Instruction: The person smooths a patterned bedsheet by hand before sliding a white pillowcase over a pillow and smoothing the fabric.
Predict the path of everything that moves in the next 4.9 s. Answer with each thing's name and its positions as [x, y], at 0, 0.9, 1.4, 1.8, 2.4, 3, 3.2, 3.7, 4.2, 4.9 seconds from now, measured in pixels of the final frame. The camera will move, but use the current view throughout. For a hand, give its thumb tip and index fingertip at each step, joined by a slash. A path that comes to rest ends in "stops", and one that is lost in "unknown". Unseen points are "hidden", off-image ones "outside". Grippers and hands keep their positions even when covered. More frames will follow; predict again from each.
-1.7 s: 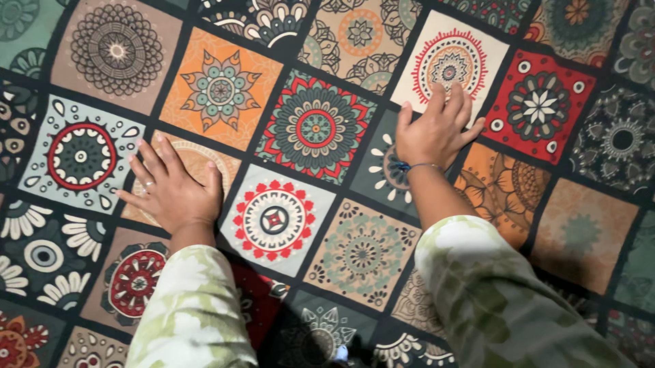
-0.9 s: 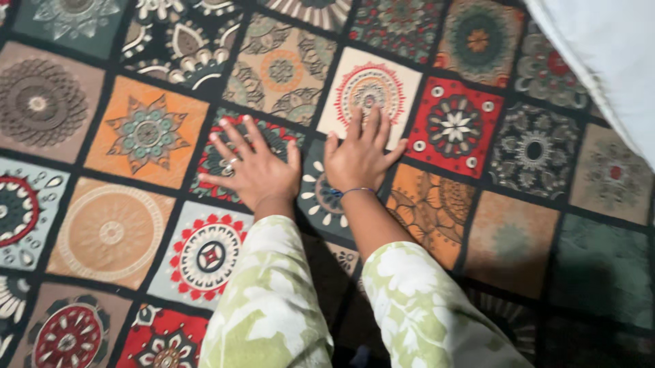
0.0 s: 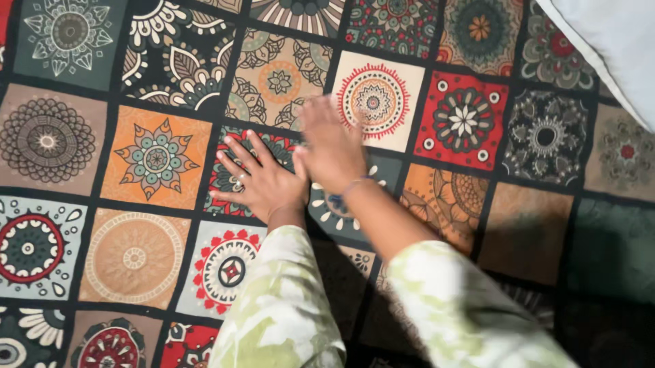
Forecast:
left hand: [296, 148]/[249, 129] [296, 162]/[249, 139] stops
right hand: [308, 147]/[326, 101] [271, 160]/[258, 123] [443, 115]/[453, 99] [236, 119]/[224, 79] [471, 58]/[515, 32] [353, 120]/[366, 91] [525, 110]/[569, 92] [323, 142]/[327, 95] [518, 139]/[562, 129] [414, 157]/[447, 119]

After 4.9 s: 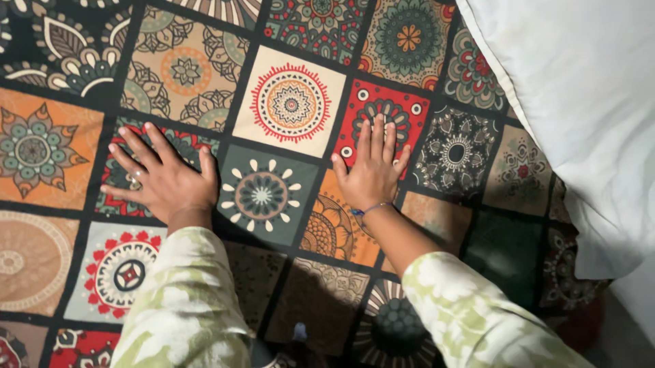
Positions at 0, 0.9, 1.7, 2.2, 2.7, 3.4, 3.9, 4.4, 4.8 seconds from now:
left hand: [206, 152]/[146, 123] [263, 215]/[215, 196] [262, 215]/[214, 194] [261, 213]/[213, 191] [260, 215]/[211, 192] [370, 278]/[330, 245] [409, 258]/[376, 230] [423, 242]/[388, 221] [416, 243]/[386, 222]
right hand: [336, 157]/[370, 121] [296, 181]/[311, 146] [298, 189]/[316, 154] [555, 222]/[594, 217] [396, 189]/[399, 185] [380, 267]/[400, 231] [439, 204]/[473, 174] [578, 285]/[634, 275] [525, 221]/[576, 202]

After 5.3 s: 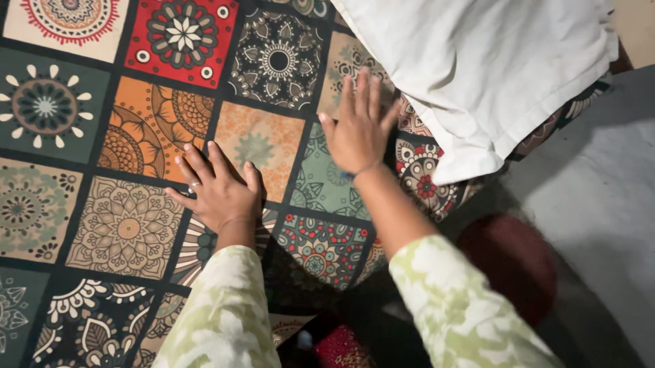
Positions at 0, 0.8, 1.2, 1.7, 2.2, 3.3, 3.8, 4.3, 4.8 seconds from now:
left hand: [247, 166]/[208, 142] [251, 169]/[210, 144] [36, 343]/outside outside outside outside outside outside outside
right hand: [325, 117]/[357, 76] [311, 150]/[331, 107] [211, 326]/[173, 301] outside outside [155, 351]/[118, 321] outside outside outside

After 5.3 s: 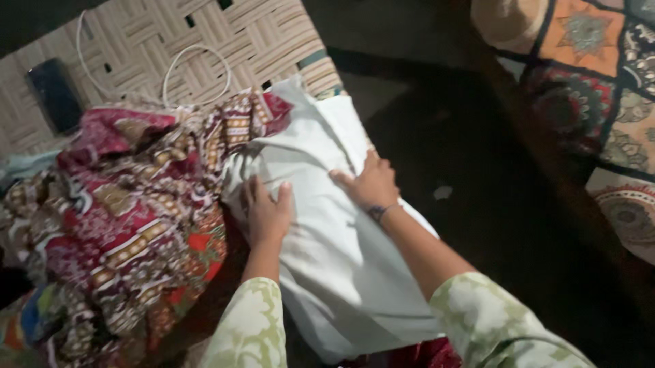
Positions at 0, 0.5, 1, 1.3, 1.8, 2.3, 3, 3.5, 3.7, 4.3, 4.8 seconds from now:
small white pillow: [327, 225] [307, 232] [350, 239] [435, 239] outside outside outside outside outside outside outside
left hand: [286, 185]/[252, 175] [249, 178]/[235, 201] [249, 203]/[249, 211] [240, 180]/[228, 197] outside outside outside outside outside [626, 36]/[610, 56] [652, 51]/[632, 22]
right hand: [333, 176]/[373, 152] [363, 160]/[374, 171] [386, 158]/[379, 169] [421, 154]/[407, 163] outside/[628, 145] outside outside outside outside outside outside

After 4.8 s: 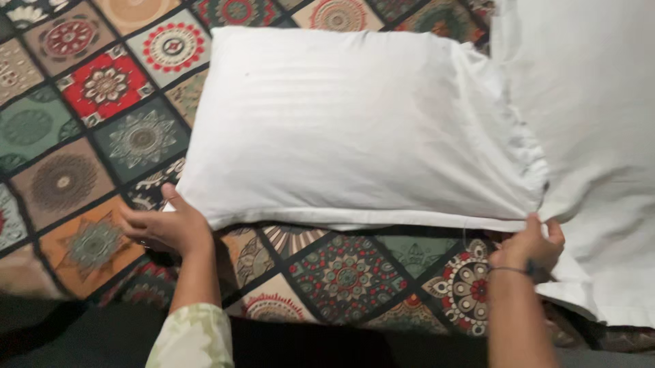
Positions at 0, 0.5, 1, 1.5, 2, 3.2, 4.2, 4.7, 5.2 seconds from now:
small white pillow: [353, 128] [339, 132] [344, 127] [338, 129] [335, 131] [340, 125] [343, 131] [335, 119] [333, 122]
left hand: [168, 189]/[116, 206] [347, 139]/[327, 99] [222, 101]/[186, 89] [215, 84]/[190, 93] [345, 123]/[335, 80] [273, 45]/[249, 37] [264, 41]/[239, 36] [313, 46]/[311, 44] [272, 32]/[262, 14]
right hand: [532, 210]/[543, 211] [349, 141]/[356, 110] [487, 106]/[514, 96] [402, 87]/[433, 71] [410, 95]/[435, 81] [323, 93]/[322, 56] [399, 64]/[421, 52] [327, 66]/[335, 43] [405, 57]/[423, 40]

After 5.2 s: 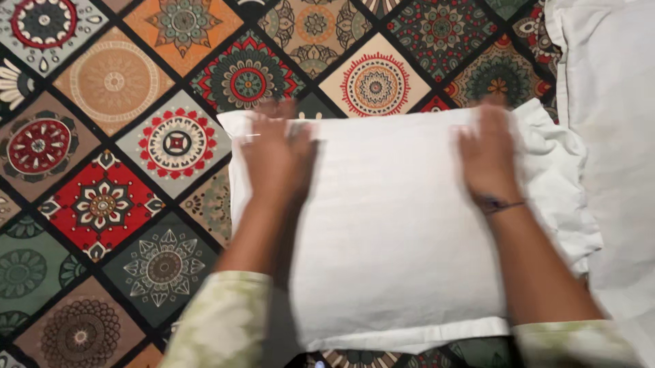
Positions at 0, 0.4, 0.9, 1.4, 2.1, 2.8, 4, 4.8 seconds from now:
left hand: [308, 131]/[289, 103] [263, 176]/[234, 152] [357, 201]/[332, 167] [282, 212]/[237, 201] [345, 238]/[309, 215] stops
right hand: [462, 131]/[482, 107] [472, 166]/[491, 142] [376, 214]/[386, 179] [504, 201]/[528, 186] [517, 242]/[535, 221] [514, 241]/[537, 222] [511, 261]/[522, 244] [513, 258]/[523, 242]

